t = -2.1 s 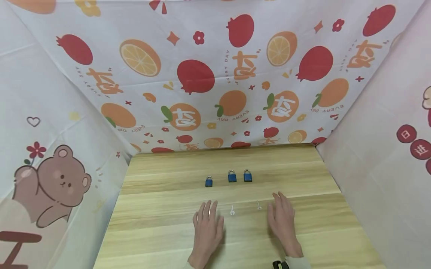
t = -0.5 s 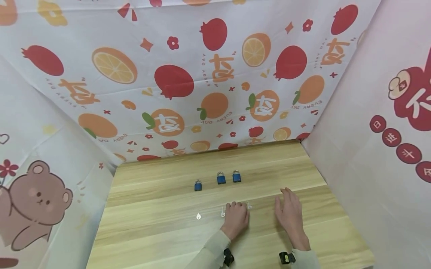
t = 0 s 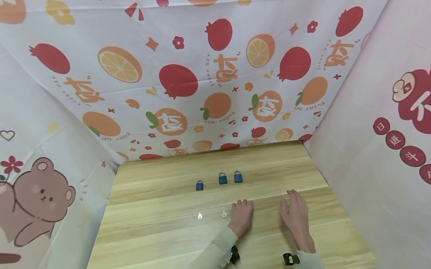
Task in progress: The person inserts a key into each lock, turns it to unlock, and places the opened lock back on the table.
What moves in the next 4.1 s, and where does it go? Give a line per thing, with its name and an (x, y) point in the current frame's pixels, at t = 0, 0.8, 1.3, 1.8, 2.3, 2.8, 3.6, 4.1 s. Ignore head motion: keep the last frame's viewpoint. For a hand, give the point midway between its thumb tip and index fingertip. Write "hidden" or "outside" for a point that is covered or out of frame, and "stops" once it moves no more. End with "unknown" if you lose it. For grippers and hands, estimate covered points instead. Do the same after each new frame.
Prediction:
right hand: (275, 196) (268, 197) (268, 199) stops

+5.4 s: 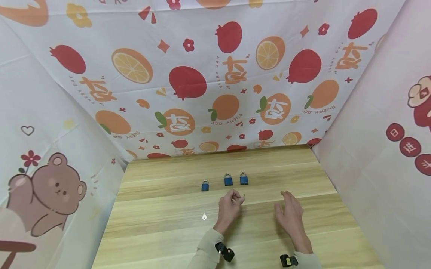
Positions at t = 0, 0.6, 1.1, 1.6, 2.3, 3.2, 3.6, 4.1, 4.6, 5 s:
small silver key: (244, 197) (240, 189) (243, 184) (245, 185) (250, 186) (252, 189) (253, 188) (256, 187) (259, 187) (263, 188)
left hand: (231, 199) (228, 191) (230, 185) (232, 183) (236, 184) (238, 187) (240, 185) (236, 180) (238, 180) (234, 179)
right hand: (269, 199) (260, 191) (253, 187) (247, 187) (244, 187) (241, 193) (244, 192) (247, 190) (250, 190) (253, 191)

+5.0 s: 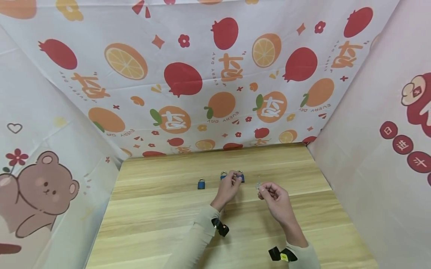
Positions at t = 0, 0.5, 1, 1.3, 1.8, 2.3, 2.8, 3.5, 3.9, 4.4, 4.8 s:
small silver key: (259, 187) (265, 188) (278, 187) (284, 187) (287, 187) (284, 188) (283, 188) (281, 189) (279, 188) (275, 188) (269, 185)
blue padlock: (241, 177) (241, 177) (241, 177) (241, 177) (241, 177) (241, 177) (243, 177) (243, 178) (246, 176) (247, 172) (245, 166)
left hand: (231, 177) (230, 176) (232, 175) (231, 176) (230, 177) (230, 177) (231, 177) (232, 182) (235, 179) (236, 172) (234, 166)
right hand: (249, 190) (256, 191) (268, 191) (274, 190) (276, 192) (274, 192) (272, 192) (271, 193) (269, 193) (265, 192) (259, 190)

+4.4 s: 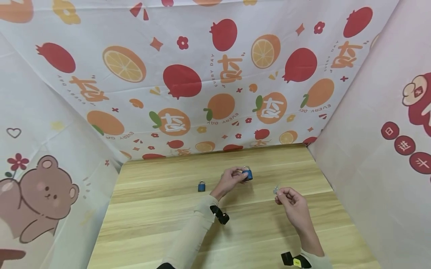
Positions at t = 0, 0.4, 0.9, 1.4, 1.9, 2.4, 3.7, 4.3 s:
small silver key: (276, 190) (269, 187) (262, 185) (252, 183) (246, 183) (247, 184) (242, 181) (242, 182)
left hand: (236, 174) (234, 168) (234, 164) (236, 164) (235, 167) (236, 169) (230, 169) (230, 171)
right hand: (266, 194) (259, 192) (252, 191) (243, 188) (236, 189) (238, 189) (232, 184) (229, 188)

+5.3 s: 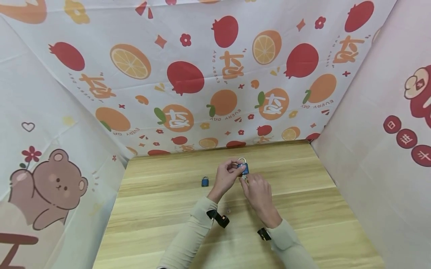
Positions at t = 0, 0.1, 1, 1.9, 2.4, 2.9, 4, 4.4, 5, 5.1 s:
left hand: (233, 166) (233, 165) (234, 164) (234, 164) (232, 164) (231, 164) (225, 158) (232, 159) stops
right hand: (232, 181) (232, 181) (232, 179) (233, 180) (231, 177) (235, 174) stops

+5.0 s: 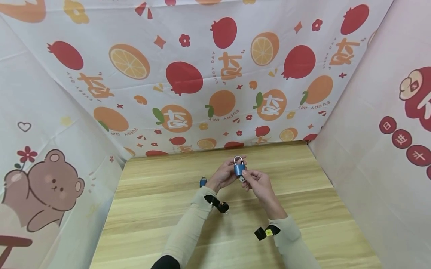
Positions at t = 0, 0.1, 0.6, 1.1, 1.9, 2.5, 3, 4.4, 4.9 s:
small silver key: (242, 179) (242, 179) (242, 180) (242, 181) (241, 182) (241, 182) (241, 182) (247, 178) (253, 171)
blue padlock: (240, 168) (239, 168) (240, 169) (239, 171) (239, 171) (239, 171) (238, 172) (245, 168) (252, 162)
right hand: (231, 174) (231, 174) (231, 175) (231, 176) (230, 177) (230, 177) (230, 178) (236, 173) (242, 166)

